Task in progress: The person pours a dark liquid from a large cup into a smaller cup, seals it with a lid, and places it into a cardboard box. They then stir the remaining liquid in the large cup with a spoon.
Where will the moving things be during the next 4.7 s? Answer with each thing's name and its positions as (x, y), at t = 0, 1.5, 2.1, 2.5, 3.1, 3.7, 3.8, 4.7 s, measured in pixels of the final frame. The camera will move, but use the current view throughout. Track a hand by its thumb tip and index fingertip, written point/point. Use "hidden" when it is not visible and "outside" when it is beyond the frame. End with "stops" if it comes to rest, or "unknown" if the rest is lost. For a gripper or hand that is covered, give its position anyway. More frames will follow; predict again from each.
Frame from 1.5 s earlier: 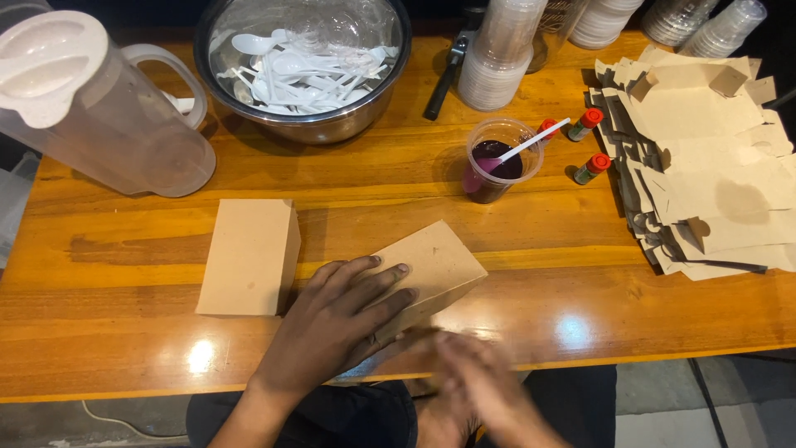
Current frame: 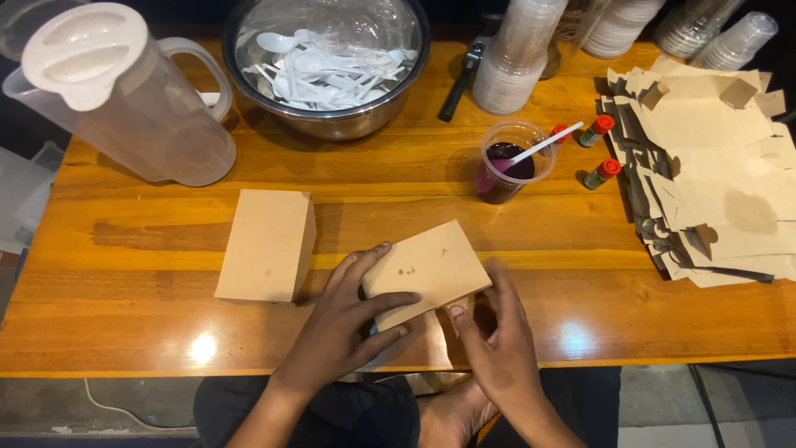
brown cardboard box: (423, 276) (331, 268) (125, 268) (136, 251) (187, 240) (178, 242) stops
clear plastic cup of dark liquid: (512, 163) (512, 163) (512, 163) (512, 163) (512, 163) (512, 163) (512, 163) (499, 178)
white plastic spoon: (537, 147) (537, 147) (537, 147) (537, 147) (525, 134) (537, 151) (525, 155) (521, 167)
left hand: (406, 329)/(417, 301) (302, 337)/(289, 293) (106, 335)/(71, 295) (144, 290)/(110, 270) (214, 281)/(181, 260) (278, 259)/(279, 252) (388, 262)/(386, 243) (505, 218)/(491, 144)
right hand: (458, 307)/(494, 258) (550, 333)/(547, 209) (590, 160)/(627, 134) (559, 139)/(565, 118) (525, 131)/(522, 122) (534, 150)/(537, 127) (518, 161)/(524, 145) (523, 165)/(526, 143)

